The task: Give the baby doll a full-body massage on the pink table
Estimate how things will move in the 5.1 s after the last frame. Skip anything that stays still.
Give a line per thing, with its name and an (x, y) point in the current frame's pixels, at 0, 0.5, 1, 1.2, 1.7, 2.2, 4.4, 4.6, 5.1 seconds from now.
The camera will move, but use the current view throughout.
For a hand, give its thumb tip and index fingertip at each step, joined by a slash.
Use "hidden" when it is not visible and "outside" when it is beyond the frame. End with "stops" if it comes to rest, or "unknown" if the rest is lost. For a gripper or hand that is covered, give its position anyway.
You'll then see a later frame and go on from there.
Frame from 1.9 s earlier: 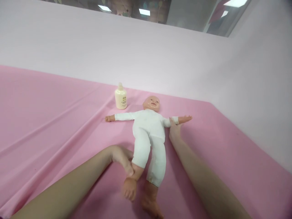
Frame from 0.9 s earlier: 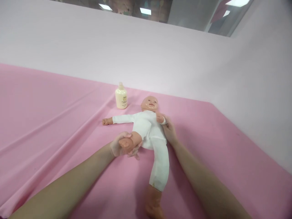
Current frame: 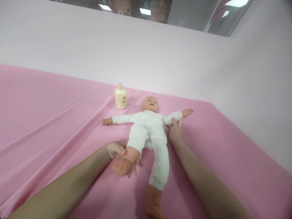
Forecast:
left hand: (128, 144)/(135, 158) (137, 129)/(141, 141) (136, 129)/(140, 143) (135, 130)/(138, 144) (134, 129)/(139, 143) (136, 130)/(140, 143) (121, 133)/(126, 149) (130, 126)/(135, 140) (132, 125)/(137, 139)
right hand: (172, 119)/(174, 113) (160, 124)/(156, 118) (161, 123)/(156, 117) (161, 123)/(156, 116) (160, 125)/(154, 118) (161, 125)/(153, 118) (170, 118)/(171, 114) (162, 121)/(162, 116) (159, 124)/(155, 117)

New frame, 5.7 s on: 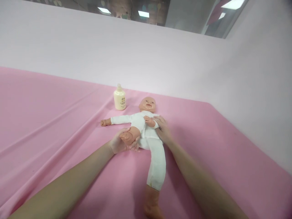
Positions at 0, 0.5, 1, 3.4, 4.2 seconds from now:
left hand: (130, 127)/(135, 140) (131, 129)/(136, 143) (132, 130)/(136, 144) (125, 128)/(128, 144) (127, 131)/(131, 147)
right hand: (157, 126)/(151, 119) (157, 126)/(151, 119) (157, 127)/(151, 119) (160, 122)/(159, 117) (159, 126)/(153, 118)

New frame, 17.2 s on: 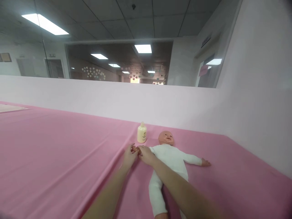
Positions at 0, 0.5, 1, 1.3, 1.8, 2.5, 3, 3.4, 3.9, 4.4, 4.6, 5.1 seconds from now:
left hand: (138, 150)/(135, 144) (140, 149)/(141, 146) (139, 148)/(138, 143) (141, 147)/(140, 146) (139, 147)/(139, 150) (135, 146)/(138, 149) unknown
right hand: (140, 156)/(137, 151) (140, 154)/(138, 153) (138, 152)/(138, 152) (140, 154)/(137, 144) (137, 153)/(139, 152) (137, 149)/(137, 152) (136, 155)/(136, 148) (136, 152)/(137, 150) (140, 146)/(138, 151) (134, 163)/(136, 159) (135, 154)/(137, 156) (140, 145)/(138, 152)

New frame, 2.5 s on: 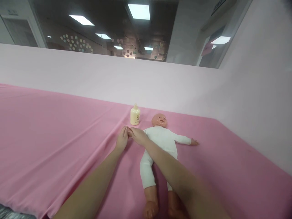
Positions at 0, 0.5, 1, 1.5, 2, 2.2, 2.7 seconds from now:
right hand: (130, 131)/(130, 134) (128, 136)/(128, 130) (129, 134)/(130, 131) (132, 128)/(131, 133) (126, 143)/(128, 140) (127, 136)/(130, 137) (133, 127)/(131, 133)

